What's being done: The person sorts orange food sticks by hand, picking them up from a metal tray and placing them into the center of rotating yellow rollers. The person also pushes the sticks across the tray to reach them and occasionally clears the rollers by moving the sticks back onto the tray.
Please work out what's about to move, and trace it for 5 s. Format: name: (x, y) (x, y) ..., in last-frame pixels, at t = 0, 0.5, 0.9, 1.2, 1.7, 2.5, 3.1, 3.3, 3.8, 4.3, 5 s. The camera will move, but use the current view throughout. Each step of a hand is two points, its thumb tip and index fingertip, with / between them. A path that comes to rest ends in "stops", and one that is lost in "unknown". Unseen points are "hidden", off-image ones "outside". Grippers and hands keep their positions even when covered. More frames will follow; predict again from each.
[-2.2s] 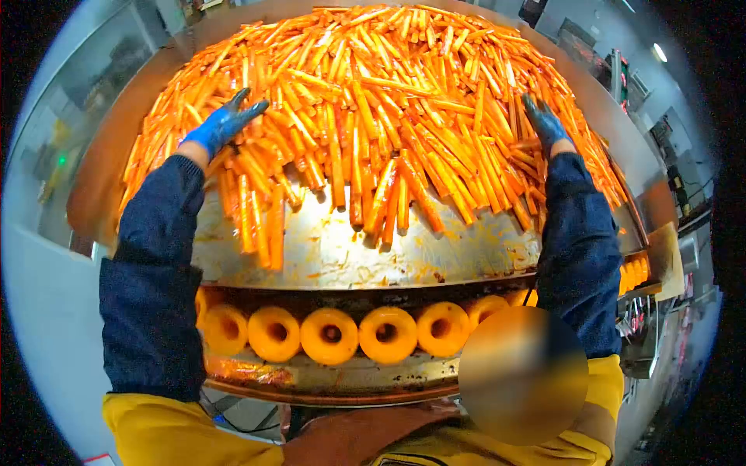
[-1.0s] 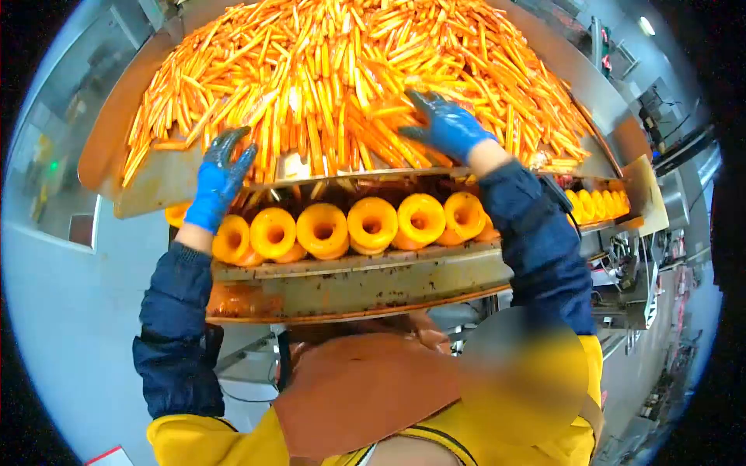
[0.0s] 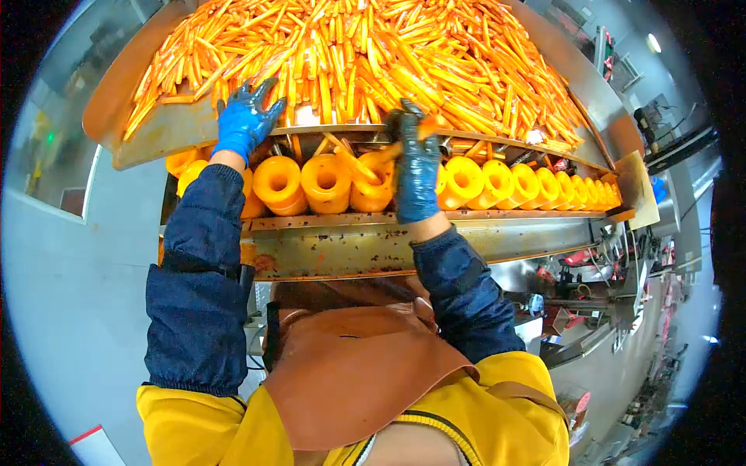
bunch of orange food sticks: (402, 142) (426, 162) (460, 146) (492, 171) hidden hidden hidden hidden hidden hidden hidden
bunch of orange food sticks: hidden hidden hidden hidden (456, 107) (470, 162) (454, 153) (437, 156) (419, 165) hidden hidden
right hand: (402, 120)/(400, 108) (427, 140)/(426, 129) (447, 151)/(452, 145) (492, 141)/(489, 144) (455, 114)/(461, 98) (460, 160)/(464, 153) (451, 145)/(453, 124) (435, 147)/(438, 130) (414, 146)/(429, 122) (393, 117)/(406, 95) (457, 67)/(453, 68)

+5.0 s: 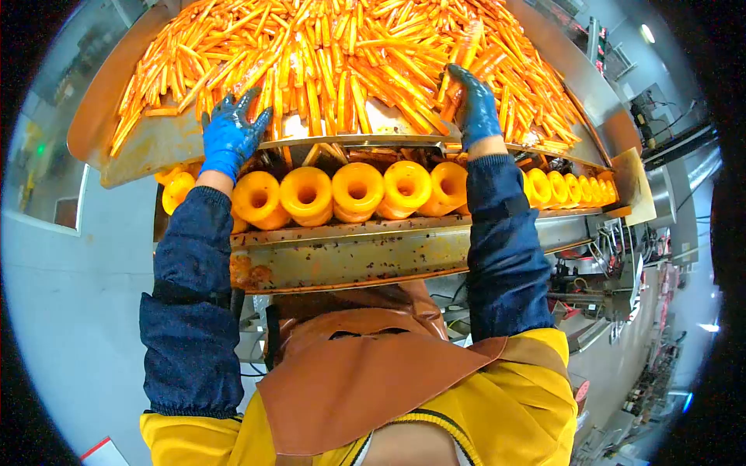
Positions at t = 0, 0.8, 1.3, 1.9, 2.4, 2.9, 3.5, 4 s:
bunch of orange food sticks: (459, 76) (451, 150) (413, 147) (432, 176) (501, 174) (508, 167) (489, 168) (471, 172)
left hand: (268, 111)/(256, 86) (268, 112)/(256, 86) (266, 112)/(256, 87) (268, 112)/(256, 87) (267, 112)/(258, 87) (267, 114)/(256, 90) (267, 113)/(256, 88) (283, 98)/(277, 65)
right hand: (453, 70)/(448, 70) (434, 163)/(437, 149) (410, 168)/(414, 152) (440, 178)/(426, 161) (480, 164)/(482, 154) (489, 156)/(493, 144) (480, 165)/(481, 164) (454, 172)/(463, 168)

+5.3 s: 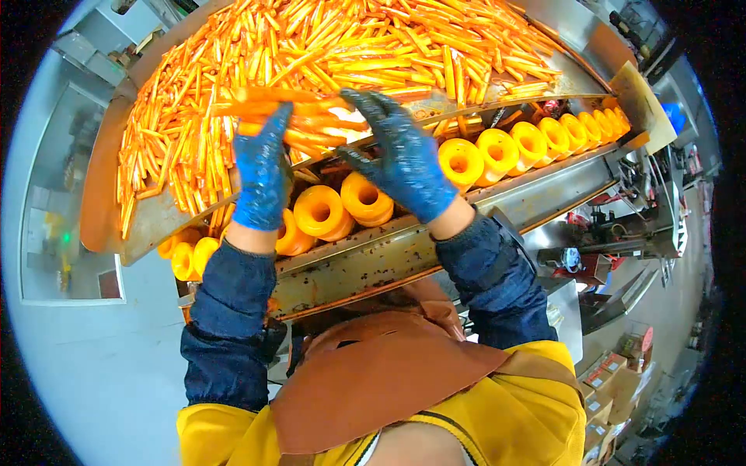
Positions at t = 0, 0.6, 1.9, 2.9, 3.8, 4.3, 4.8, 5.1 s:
bunch of orange food sticks: (286, 116) (306, 167) (371, 130) (342, 165) hidden hidden hidden hidden
bunch of orange food sticks: (457, 76) (457, 76) (457, 76) (457, 76) (456, 74) (504, 88) (426, 168) (397, 187)
bunch of orange food sticks: hidden (393, 95) (393, 95) (393, 95) (393, 95) (385, 89) (271, 135) (291, 174)
left hand: (290, 113)/(275, 97) (318, 159)/(310, 145) (376, 124)/(372, 113) (370, 161)/(369, 148) (329, 135)/(333, 115) (381, 99)/(380, 89) (285, 137)/(285, 124) (305, 185)/(305, 176)
right hand: (349, 147)/(354, 94) (416, 158)/(420, 139) (443, 166)/(444, 151) (422, 153)/(431, 140) (448, 82)/(463, 79) (479, 105)/(480, 96) (448, 160)/(431, 136) (391, 184)/(373, 153)

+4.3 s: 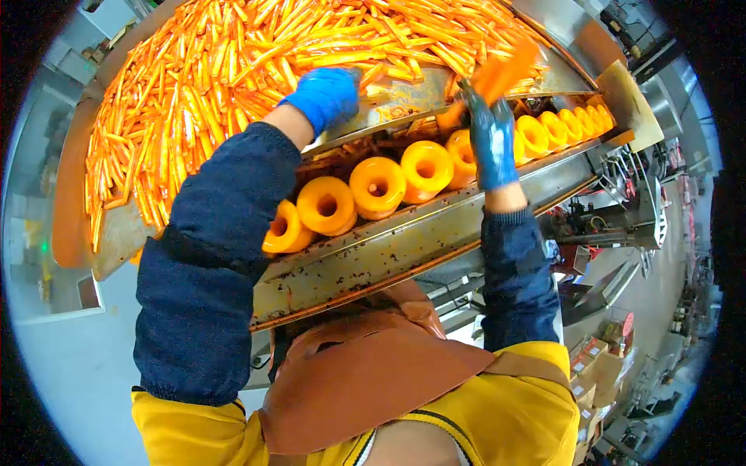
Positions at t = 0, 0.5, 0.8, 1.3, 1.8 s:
bunch of orange food sticks: (490, 84) (403, 172) (369, 194) hidden hidden
bunch of orange food sticks: (359, 84) (230, 146) (255, 185) (246, 197) (276, 184)
left hand: (354, 95)/(354, 84) (244, 148)/(245, 131) (270, 198)/(271, 186) (267, 208)/(267, 195) (293, 192)/(296, 187)
right hand: (463, 103)/(465, 94) (428, 166)/(410, 139) (366, 192)/(345, 159) (343, 192)/(338, 175) (346, 217)/(338, 190)

